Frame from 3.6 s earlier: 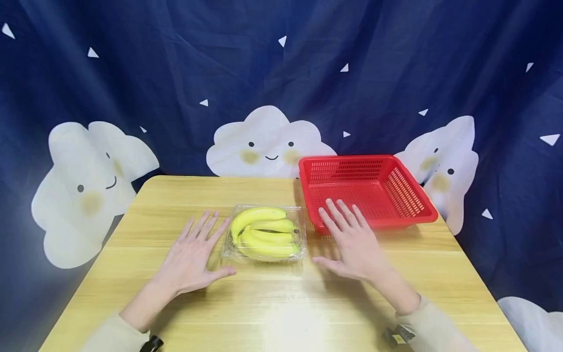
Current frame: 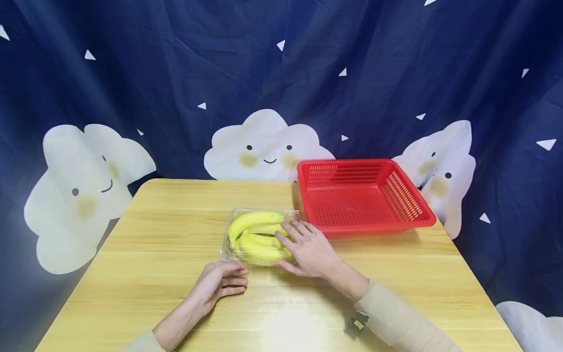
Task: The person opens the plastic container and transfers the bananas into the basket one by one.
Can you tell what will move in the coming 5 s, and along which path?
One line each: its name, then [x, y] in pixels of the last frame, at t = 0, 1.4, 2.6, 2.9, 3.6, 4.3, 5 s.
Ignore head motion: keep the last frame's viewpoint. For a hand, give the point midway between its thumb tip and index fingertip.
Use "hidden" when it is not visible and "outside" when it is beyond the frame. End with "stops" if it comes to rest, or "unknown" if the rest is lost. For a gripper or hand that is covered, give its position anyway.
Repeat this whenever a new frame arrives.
right hand: [274, 250] [274, 253] [277, 255] [276, 255] [278, 254] [283, 238] [280, 236]

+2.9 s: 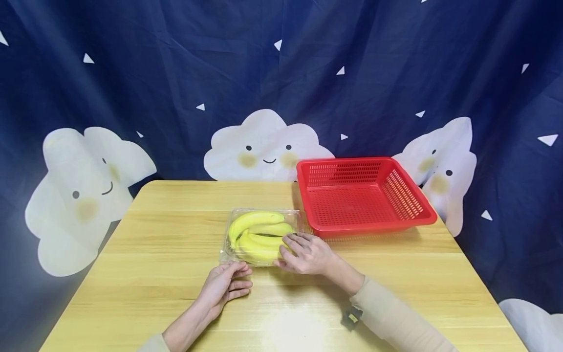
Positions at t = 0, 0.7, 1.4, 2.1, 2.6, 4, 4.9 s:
right hand: [276, 255] [278, 254] [283, 238] [279, 236] [281, 232] [270, 211] [280, 196]

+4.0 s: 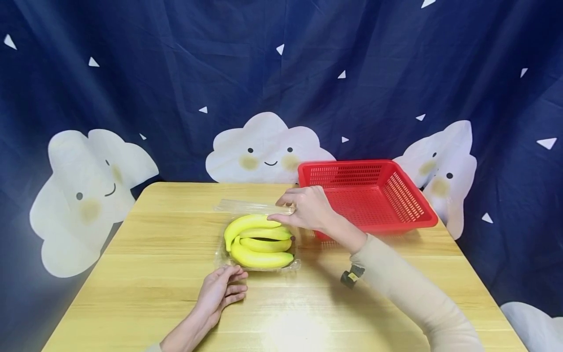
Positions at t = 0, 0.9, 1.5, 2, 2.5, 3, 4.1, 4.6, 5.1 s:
clear plastic clamshell container: [259, 238] [258, 234] [258, 231] [258, 229] [258, 227] [258, 226] [258, 225] [258, 226] [255, 229]
right hand: [272, 213] [282, 198] [287, 187] [286, 182] [284, 179] [285, 176] [285, 171] [282, 173] [277, 175]

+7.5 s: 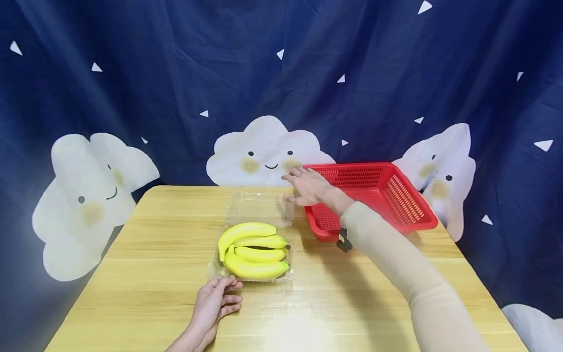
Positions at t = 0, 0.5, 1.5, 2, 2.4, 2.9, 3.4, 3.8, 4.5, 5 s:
left hand: [232, 281] [232, 281] [232, 280] [232, 281] [232, 281] [232, 281] [232, 281] [234, 281] [247, 295] [256, 281]
right hand: [281, 188] [285, 193] [288, 210] [301, 223] [316, 229] [328, 232] [332, 232] stops

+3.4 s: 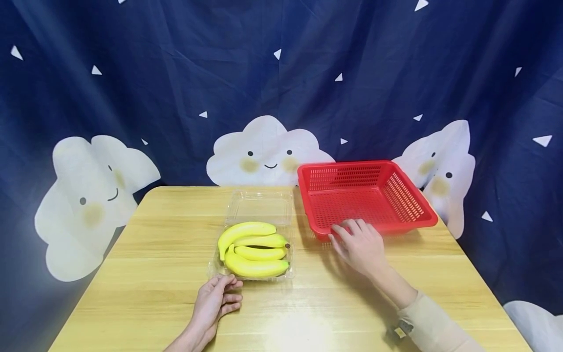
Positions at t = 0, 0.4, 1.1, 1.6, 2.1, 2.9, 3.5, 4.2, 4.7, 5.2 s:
yellow banana: [244, 229] [244, 229] [244, 229] [244, 229] [244, 229] [244, 229] [244, 229] [246, 229] [247, 224] [254, 217]
left hand: [232, 280] [234, 280] [247, 293] [256, 280] [248, 244] [243, 223] [246, 228] [245, 231] [245, 226] [253, 219]

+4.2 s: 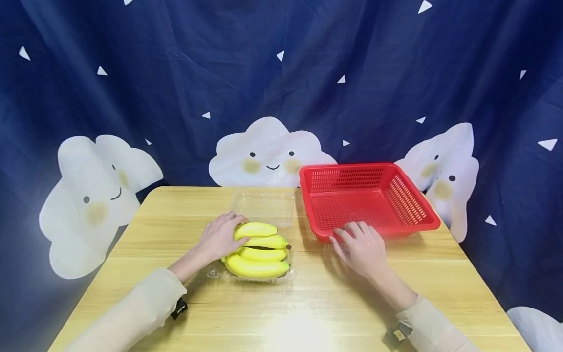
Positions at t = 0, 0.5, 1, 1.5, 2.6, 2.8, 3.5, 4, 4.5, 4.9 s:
yellow banana: [247, 230] [248, 225] [255, 218] [269, 209] [309, 190] [317, 188] [335, 194] [331, 199] [331, 205] [329, 207]
left hand: [246, 232] [246, 226] [254, 219] [269, 209] [309, 191] [317, 190] [335, 196] [333, 201] [332, 206] [331, 207]

